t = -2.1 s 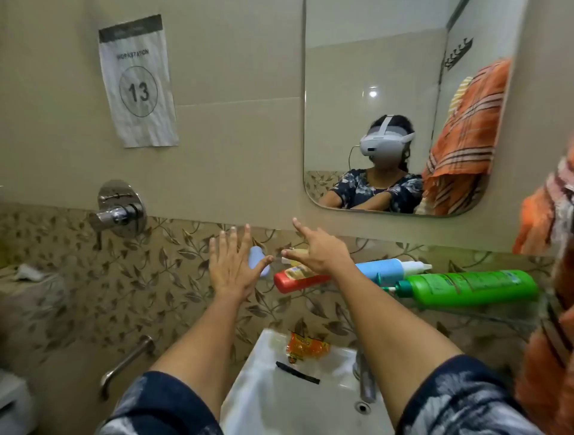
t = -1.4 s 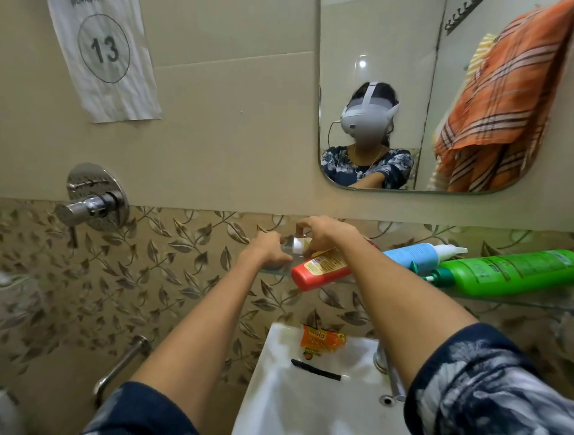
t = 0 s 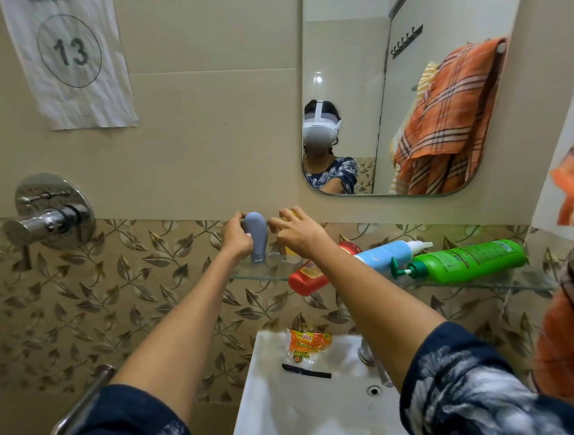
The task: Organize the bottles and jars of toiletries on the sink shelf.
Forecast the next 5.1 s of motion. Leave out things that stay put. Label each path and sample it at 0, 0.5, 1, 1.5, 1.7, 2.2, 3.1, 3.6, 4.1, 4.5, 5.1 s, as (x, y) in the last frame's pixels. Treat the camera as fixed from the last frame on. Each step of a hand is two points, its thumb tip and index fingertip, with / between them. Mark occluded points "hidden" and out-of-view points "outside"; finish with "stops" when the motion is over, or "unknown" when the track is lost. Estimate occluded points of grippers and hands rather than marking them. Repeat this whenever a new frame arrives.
small yellow squeeze bottle: (288, 247) (292, 243) (296, 231) stops
red shampoo bottle: (317, 272) (317, 272) (317, 272) (333, 263) (334, 260) (327, 227) (335, 220) (334, 221) (334, 221) (344, 213) (342, 219)
light blue bottle with white pump: (386, 257) (386, 257) (386, 257) (371, 262) (368, 261) (386, 240) (377, 220) (377, 218) (380, 217) (383, 223) (383, 223)
left hand: (244, 232)/(248, 219) (246, 238)/(250, 220) (319, 247)/(307, 226) (323, 291)/(320, 252) (332, 274)/(320, 247) (334, 211)/(312, 206) (347, 190)/(339, 178) (345, 194)/(338, 180) (348, 195)/(331, 177) (393, 204)/(357, 174) (444, 277)/(430, 245)
right hand: (286, 251)/(276, 240) (297, 246)/(275, 239) (333, 234)/(322, 224) (364, 272)/(357, 255) (368, 277)/(353, 252) (365, 265)/(355, 238) (359, 241)/(355, 233) (358, 243)/(352, 234) (369, 237)/(355, 238) (393, 247)/(395, 243) (450, 294)/(432, 251)

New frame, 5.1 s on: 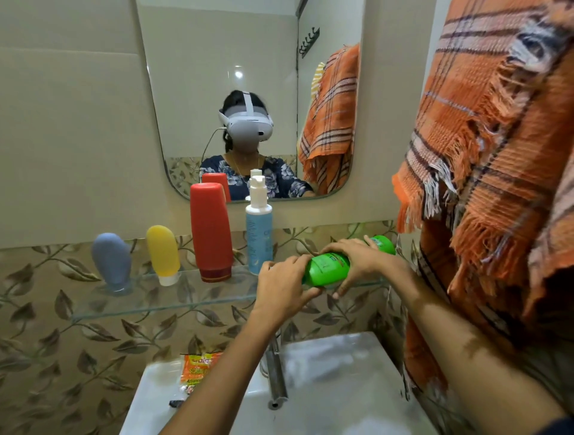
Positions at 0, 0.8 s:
green Vatika pump bottle: (341, 264) (326, 218)
left hand: (322, 282)/(311, 249) (323, 206)/(284, 170)
right hand: (331, 297)/(319, 253) (315, 220)/(310, 208)

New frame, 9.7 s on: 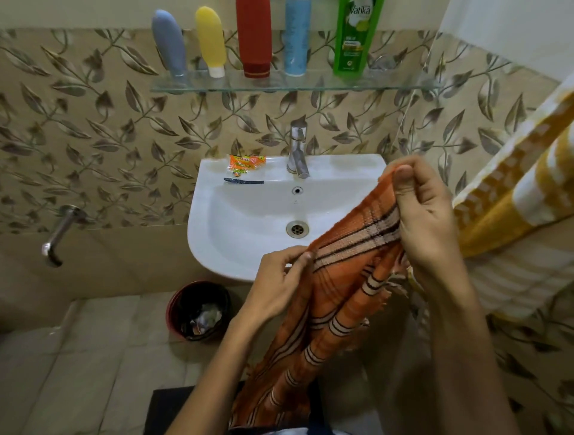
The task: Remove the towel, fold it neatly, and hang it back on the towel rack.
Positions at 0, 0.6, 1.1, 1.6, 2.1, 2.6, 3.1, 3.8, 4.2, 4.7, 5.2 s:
orange plaid towel: (332, 300) (313, 320) (348, 301) (346, 328) (358, 312) (340, 341) (345, 319) (330, 347) (328, 337) (307, 360) (318, 323)
left hand: (309, 251)/(320, 255) (315, 231)/(313, 253) (307, 242)/(310, 262) (338, 238)/(341, 251) (317, 242)/(305, 273) (328, 249)/(327, 275) (309, 254)/(304, 278) (316, 272)/(304, 298) (289, 264)/(281, 291) (304, 268)/(305, 287) (284, 255)/(286, 276)
right hand: (398, 158)/(382, 183) (320, 216)/(329, 247) (430, 164)/(411, 192) (320, 253)/(328, 259) (424, 170)/(428, 183) (322, 254)/(334, 269) (396, 201)/(397, 203) (352, 239)/(356, 255) (394, 224)/(394, 230) (307, 261)/(317, 274) (380, 206)/(386, 219)

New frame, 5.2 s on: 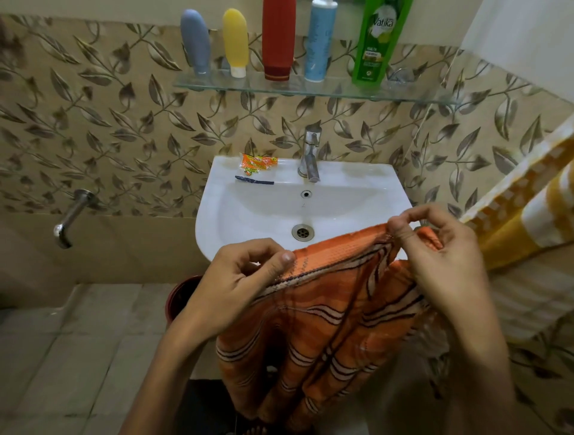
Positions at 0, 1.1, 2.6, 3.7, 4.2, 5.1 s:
orange plaid towel: (318, 323) (315, 328) (323, 331) (314, 334) (306, 334) (301, 346)
left hand: (291, 253)/(290, 274) (286, 247)/(260, 280) (309, 252)/(310, 273) (273, 256)/(283, 269) (286, 271)/(290, 269) (298, 261)/(307, 272)
right hand: (388, 214)/(394, 227) (368, 232)/(374, 240) (307, 259)/(301, 242) (335, 241)/(331, 236) (317, 245)/(325, 266) (291, 265)/(302, 277)

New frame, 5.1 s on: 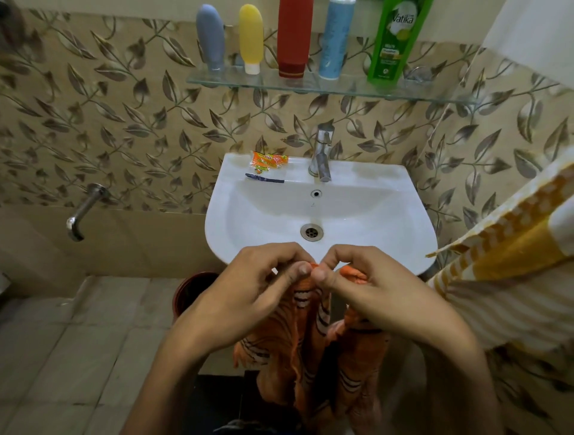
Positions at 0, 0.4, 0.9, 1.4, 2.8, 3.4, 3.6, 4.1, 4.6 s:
orange plaid towel: (314, 350) (326, 336) (323, 341) (309, 339) (283, 366) (328, 367) (342, 366) (360, 373) (365, 382)
left hand: (312, 262)/(321, 274) (257, 268)/(272, 257) (299, 261)/(304, 268) (277, 272)/(277, 275) (306, 280)/(324, 309) (363, 317)/(369, 310) (383, 317)/(383, 309) (417, 328)/(400, 328) (412, 348)/(405, 357)
right hand: (305, 266)/(315, 279) (361, 239)/(363, 263) (323, 266)/(314, 240) (322, 260)/(333, 282) (297, 318)/(303, 283) (371, 285)/(374, 300) (407, 283)/(416, 299) (445, 282)/(440, 285) (478, 284)/(470, 288)

